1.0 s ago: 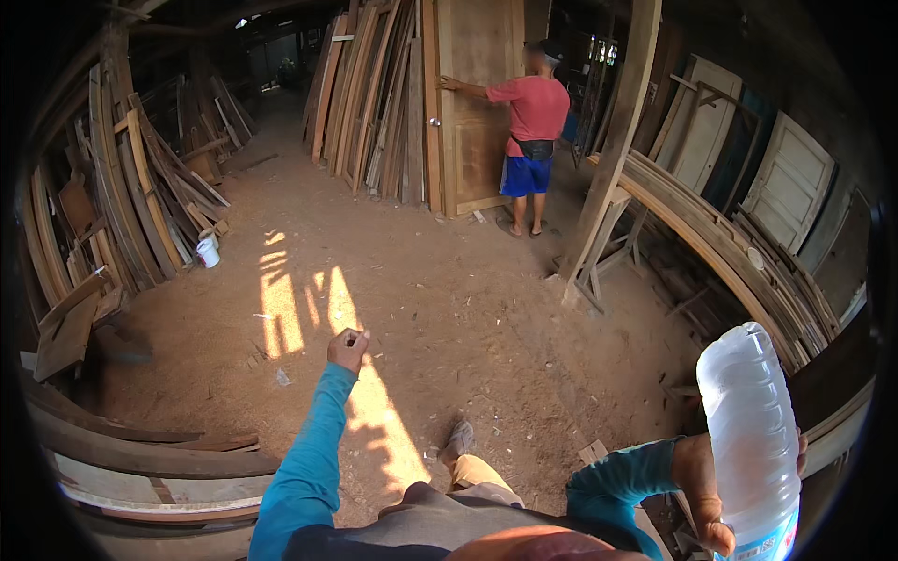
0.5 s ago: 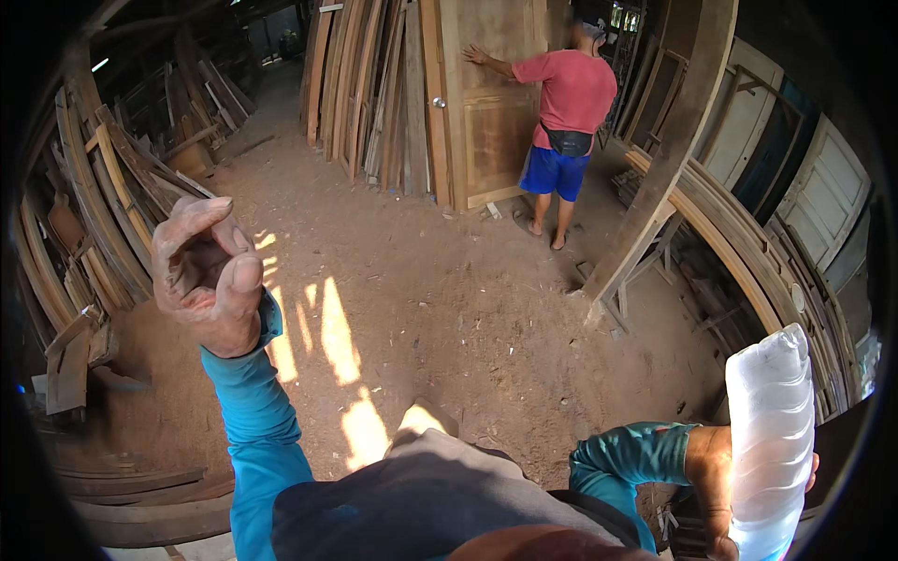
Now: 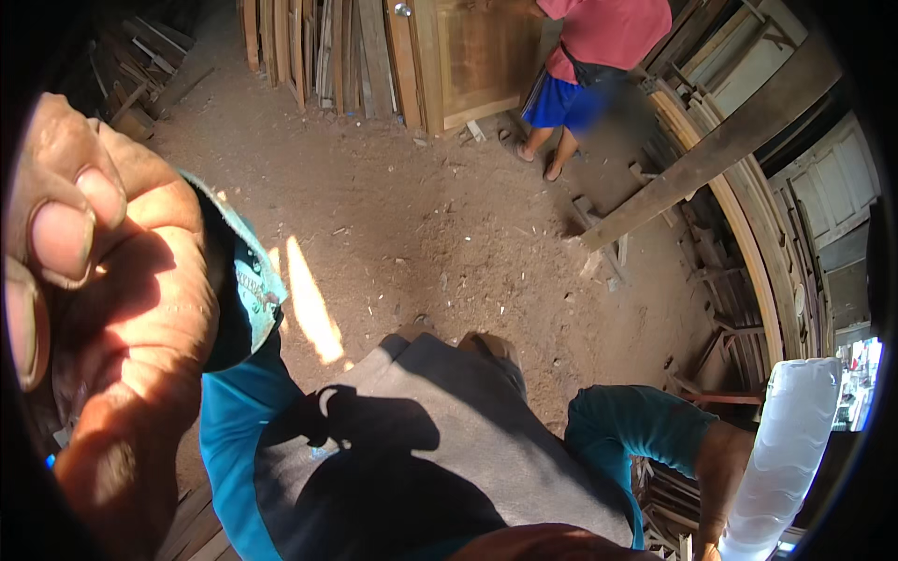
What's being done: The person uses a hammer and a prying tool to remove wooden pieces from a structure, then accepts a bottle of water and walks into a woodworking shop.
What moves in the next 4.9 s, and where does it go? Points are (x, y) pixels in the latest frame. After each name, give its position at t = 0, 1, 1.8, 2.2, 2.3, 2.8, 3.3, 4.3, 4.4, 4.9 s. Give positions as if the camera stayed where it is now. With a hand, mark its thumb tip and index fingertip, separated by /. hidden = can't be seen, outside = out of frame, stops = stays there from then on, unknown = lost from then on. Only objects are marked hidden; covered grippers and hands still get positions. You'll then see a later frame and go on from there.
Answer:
clear plastic water bottle with blue label: (779, 466) (797, 180) (767, 128) (735, 79) (735, 69) (728, 51) (731, 55) (676, 11) (679, 12) (685, 6)
left hand: (198, 550)/(70, 399) (625, 11)/outside outside (525, 155)/(514, 154) (517, 167)/(505, 168) (507, 166)/(497, 172) (523, 164)/(518, 171) (500, 117)/(496, 120) (504, 109)/(501, 111) (548, 72)/(546, 73)

